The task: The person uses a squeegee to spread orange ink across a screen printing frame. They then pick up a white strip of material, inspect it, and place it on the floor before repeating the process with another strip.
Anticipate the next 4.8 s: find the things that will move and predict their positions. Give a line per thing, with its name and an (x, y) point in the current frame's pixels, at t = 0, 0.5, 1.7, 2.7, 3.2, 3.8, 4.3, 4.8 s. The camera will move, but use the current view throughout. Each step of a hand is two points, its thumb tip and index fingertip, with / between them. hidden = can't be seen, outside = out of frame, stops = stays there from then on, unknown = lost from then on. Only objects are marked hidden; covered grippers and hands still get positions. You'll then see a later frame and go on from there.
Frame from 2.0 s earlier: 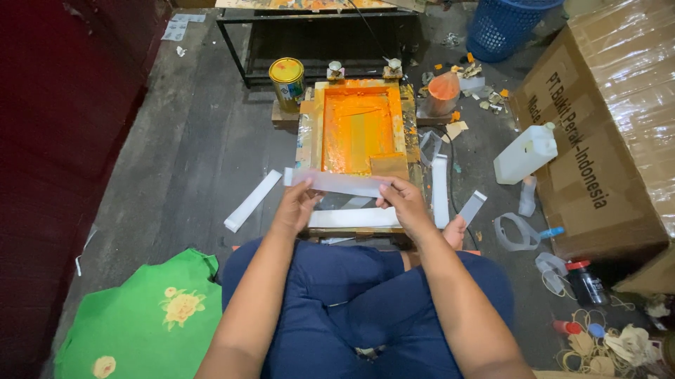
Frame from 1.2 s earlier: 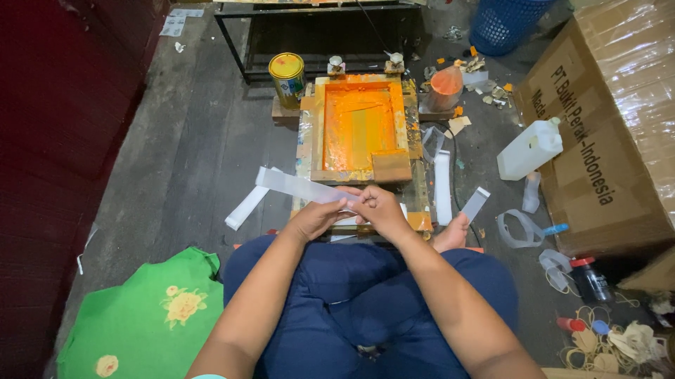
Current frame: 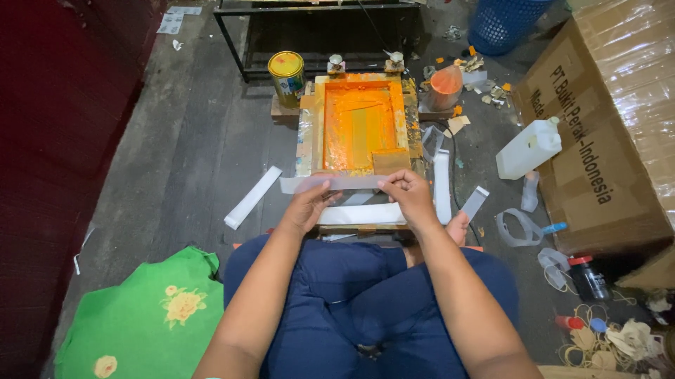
translucent white strip: (335, 183) (358, 175) (366, 175) (373, 175) (371, 175) (369, 176) (373, 173) (390, 187)
left hand: (330, 183)/(332, 178) (328, 181)/(327, 178) (321, 183)/(322, 175) (328, 182)/(326, 170) (327, 182)/(323, 169) (328, 183)/(323, 169) (329, 182)/(326, 169) (342, 191)/(342, 175)
right hand: (380, 184)/(386, 180) (405, 172)/(410, 170) (412, 171)/(419, 169) (414, 169)/(423, 156) (413, 171)/(419, 161) (415, 172)/(418, 165) (409, 171)/(409, 153) (372, 188)/(368, 185)

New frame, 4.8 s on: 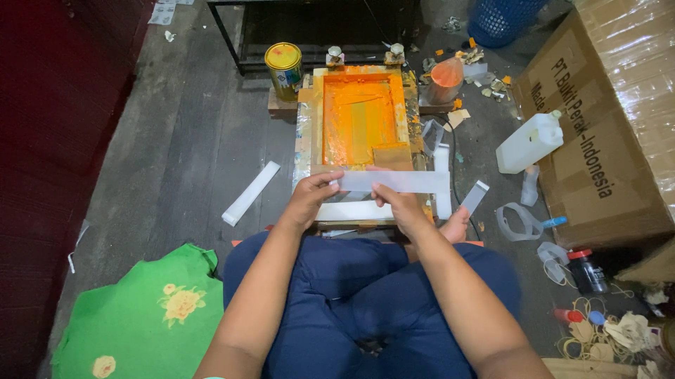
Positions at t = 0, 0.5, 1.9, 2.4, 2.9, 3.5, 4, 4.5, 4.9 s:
translucent white strip: (391, 182) (401, 188) (374, 186) (357, 183) (353, 177) (349, 172) (338, 179) (327, 197) (331, 207)
left hand: (342, 187)/(342, 171) (347, 195)/(351, 179) (332, 175)/(328, 178) (309, 163)/(309, 177) (303, 163)/(305, 174) (310, 169)/(298, 157) (339, 190)/(344, 187) (352, 207)/(361, 192) (339, 207)/(348, 195)
right hand: (373, 184)/(369, 181) (361, 192)/(357, 178) (368, 186)/(365, 174) (375, 183)/(371, 169) (387, 176)/(381, 163) (395, 172)/(388, 162) (380, 183)/(379, 177) (362, 202)/(364, 198) (377, 211)/(381, 207)

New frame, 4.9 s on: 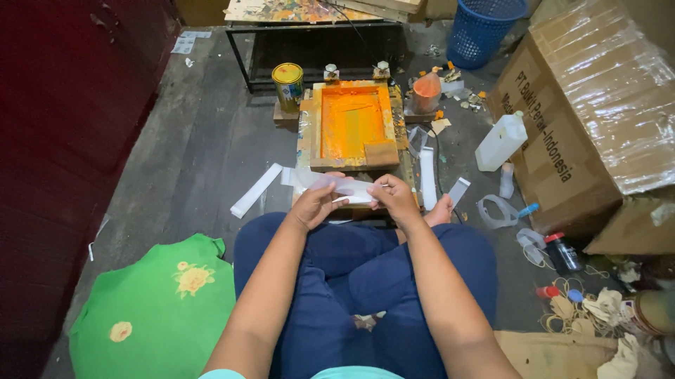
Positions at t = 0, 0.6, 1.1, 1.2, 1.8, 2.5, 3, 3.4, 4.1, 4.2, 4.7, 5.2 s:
translucent white strip: (330, 185) (353, 195) (365, 201) (364, 202) (342, 217) (334, 187) (273, 147) (250, 164) (250, 176) stops
left hand: (337, 183)/(344, 175) (326, 185)/(332, 178) (331, 186)/(332, 178) (332, 187)/(332, 179) (306, 209)/(301, 201) (302, 186)/(301, 181) (247, 163)/(253, 153) (234, 191)/(238, 186) (236, 204)/(235, 200) (237, 205)/(235, 200) (236, 204)/(232, 200) (238, 207)/(237, 205)
right hand: (369, 188)/(373, 186) (393, 189)/(397, 190) (405, 196)/(408, 199) (408, 194)/(409, 199) (390, 198)/(393, 199) (382, 185)/(386, 185) (321, 144)/(327, 141) (277, 144)/(273, 139) (271, 164)/(267, 160) (272, 165)/(268, 160) (271, 171)/(268, 162) (271, 172)/(267, 166)

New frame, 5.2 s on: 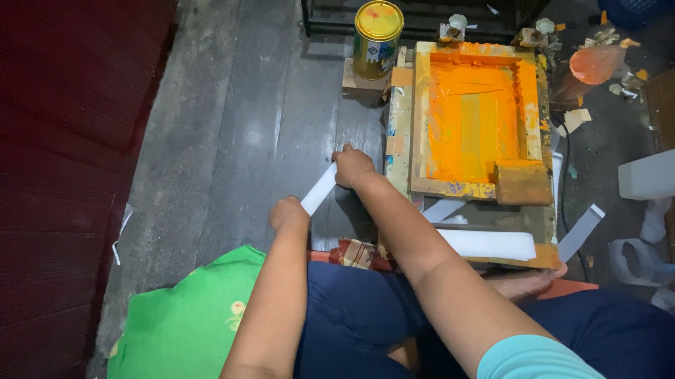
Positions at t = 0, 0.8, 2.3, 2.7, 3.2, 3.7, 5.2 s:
translucent white strip: (320, 189) (322, 189) (324, 186) (325, 188) (361, 219) stops
left hand: (296, 215)/(292, 209) (299, 214)/(291, 207) (312, 208)/(296, 201) (325, 201)/(298, 192) (372, 196)/(346, 163) (426, 259)/(432, 214) (453, 259)/(438, 226)
right hand: (341, 174)/(334, 161) (348, 171)/(337, 156) (345, 172)/(338, 152) (352, 189)/(335, 160) (447, 237)/(440, 199) (531, 252)/(552, 194) (517, 262)/(500, 225)

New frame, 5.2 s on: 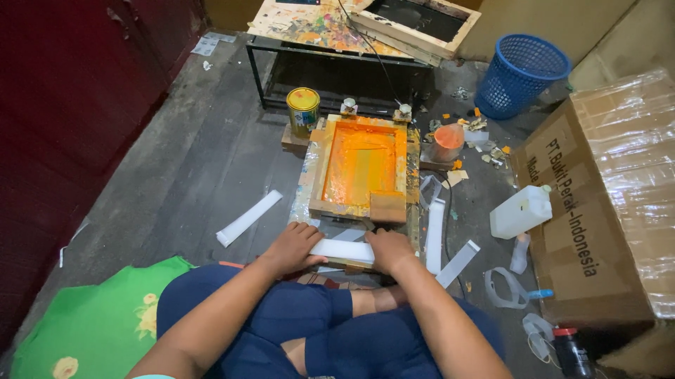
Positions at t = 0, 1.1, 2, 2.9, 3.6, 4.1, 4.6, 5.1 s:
left hand: (328, 261)/(322, 237) (327, 258)/(321, 236) (327, 258)/(322, 236) (328, 255)/(324, 236) (328, 250)/(325, 234) (327, 250)/(326, 231) (318, 244)/(312, 215) (303, 237)/(300, 218)
right hand: (377, 265)/(369, 239) (377, 258)/(368, 237) (376, 261)/(369, 236) (379, 261)/(376, 240) (375, 262)/(373, 242) (373, 258)/(374, 240) (370, 249)/(373, 231) (366, 252)/(370, 231)

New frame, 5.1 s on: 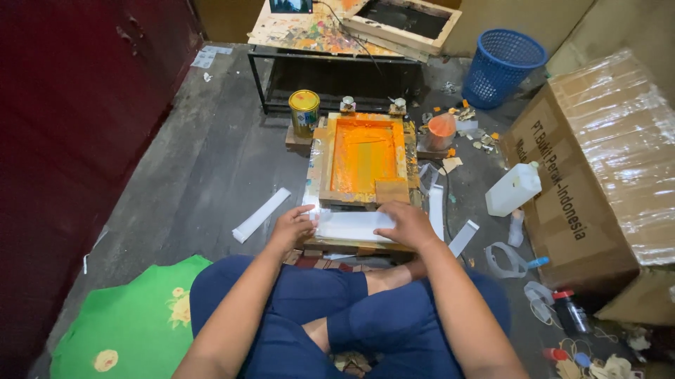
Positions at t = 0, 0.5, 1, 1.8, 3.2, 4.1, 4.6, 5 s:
translucent white strip: (354, 222) (354, 217) (354, 212) (353, 211) (377, 200) (418, 212) (383, 206) (358, 197)
left hand: (317, 224)/(312, 208) (314, 222)/(311, 208) (311, 210)/(308, 206) (315, 210)/(309, 208) (333, 201)/(330, 196) (368, 209)/(364, 204) (332, 198)/(327, 191) (308, 187)/(303, 181)
right hand: (377, 232)/(379, 213) (383, 225)/(383, 208) (384, 216)/(383, 205) (383, 208)/(384, 200) (370, 196)/(361, 189) (384, 205)/(377, 202) (395, 203)/(387, 195) (398, 203)/(393, 190)

